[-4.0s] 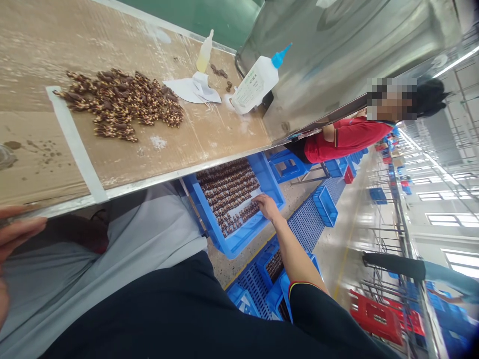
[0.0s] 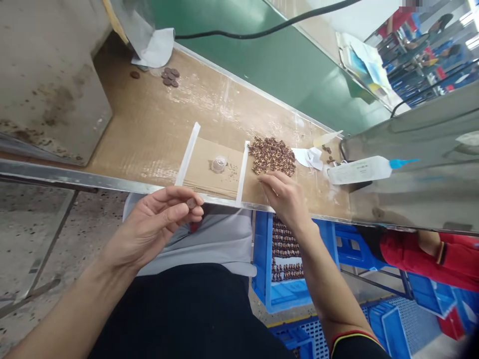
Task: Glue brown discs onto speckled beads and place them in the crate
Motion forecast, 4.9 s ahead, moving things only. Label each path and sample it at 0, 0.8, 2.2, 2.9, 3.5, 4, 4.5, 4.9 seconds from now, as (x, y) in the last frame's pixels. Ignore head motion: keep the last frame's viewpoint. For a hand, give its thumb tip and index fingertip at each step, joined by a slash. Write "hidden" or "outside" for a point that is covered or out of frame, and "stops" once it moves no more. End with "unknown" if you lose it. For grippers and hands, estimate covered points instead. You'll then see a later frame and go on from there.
brown disc: (192, 203) (178, 171) (175, 173) (176, 173) (184, 180) (194, 186) stops
speckled bead: hidden (222, 161) (215, 160) (218, 160) (226, 158) (205, 182) (201, 182) (199, 183)
left hand: (190, 205)/(191, 195) (180, 172)/(179, 160) (178, 173)/(178, 164) (178, 174)/(179, 165) (184, 180)/(186, 171) (191, 184)/(193, 179) (190, 183)/(189, 180) (189, 183)/(189, 179)
right hand: (264, 182)/(254, 179) (228, 158)/(221, 158) (224, 158)/(215, 158) (227, 157)/(217, 156) (237, 158)/(230, 153) (211, 180)/(211, 173) (207, 179)/(209, 172) (206, 182)/(204, 175)

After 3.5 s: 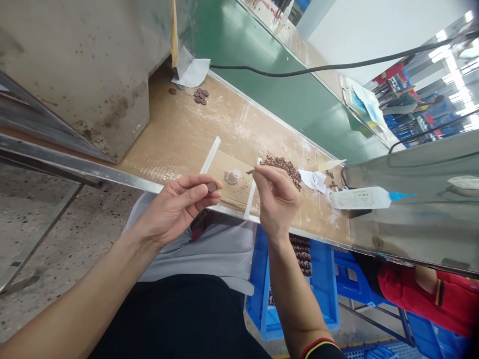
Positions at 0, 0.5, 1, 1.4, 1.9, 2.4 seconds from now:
brown disc: (212, 186) (220, 194) (220, 193) (219, 193) (222, 196) (234, 197)
speckled bead: (250, 172) (233, 191) (228, 191) (226, 191) (227, 195) (237, 198)
left hand: (213, 186)/(213, 179) (220, 192)/(219, 187) (221, 191)/(217, 187) (220, 190)/(216, 187) (222, 193)/(218, 190) (236, 196)/(230, 193)
right hand: (259, 173)/(254, 168) (237, 190)/(239, 184) (234, 189)/(235, 183) (232, 191)/(232, 185) (233, 196)/(230, 193) (242, 203)/(241, 196)

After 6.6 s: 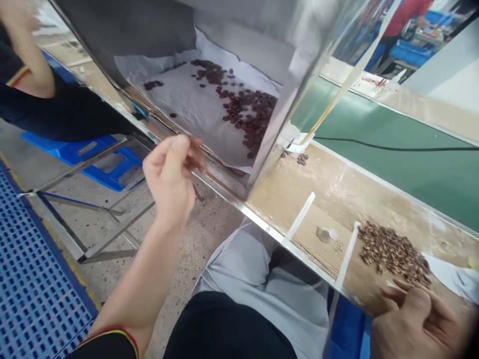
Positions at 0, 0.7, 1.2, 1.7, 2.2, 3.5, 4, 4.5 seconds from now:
speckled bead: hidden hidden (380, 259) (376, 273) (341, 269) (373, 264) (346, 233) (339, 232)

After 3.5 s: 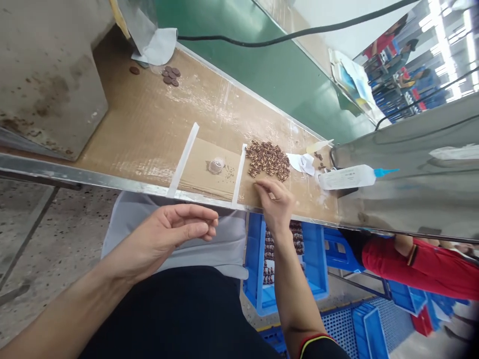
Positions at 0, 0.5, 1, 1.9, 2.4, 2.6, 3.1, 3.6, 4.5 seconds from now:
brown disc: hidden hidden hidden hidden hidden (191, 186) (196, 190) (197, 192) (198, 195)
speckled bead: (253, 181) (219, 162) (215, 164) (219, 160) (215, 161) (216, 161) (213, 184) (207, 189) (206, 192)
left hand: (211, 225)/(214, 218) (194, 179)/(194, 175) (192, 178)/(195, 176) (192, 178)/(194, 175) (192, 177)/(194, 174) (191, 178)/(193, 175) (194, 187)/(197, 185) (197, 191)/(196, 186) (199, 191)/(197, 188)
right hand: (260, 184)/(257, 182) (228, 161)/(219, 162) (225, 162)/(212, 164) (228, 158)/(218, 158) (225, 159)/(217, 159) (227, 159)/(219, 159) (220, 183)/(219, 179) (213, 188)/(213, 183) (216, 196)/(209, 191)

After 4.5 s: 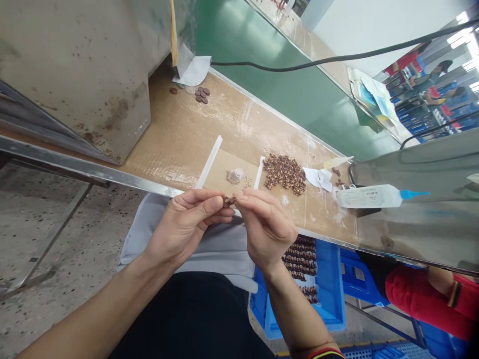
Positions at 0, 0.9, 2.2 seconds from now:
brown disc: (225, 202) (251, 208) (306, 234)
speckled bead: (232, 200) (254, 206) (309, 233)
left hand: (227, 199)/(223, 195) (250, 203)/(246, 200) (286, 247)/(287, 245)
right hand: (240, 204)/(238, 200) (264, 210)/(260, 206) (311, 235)/(313, 234)

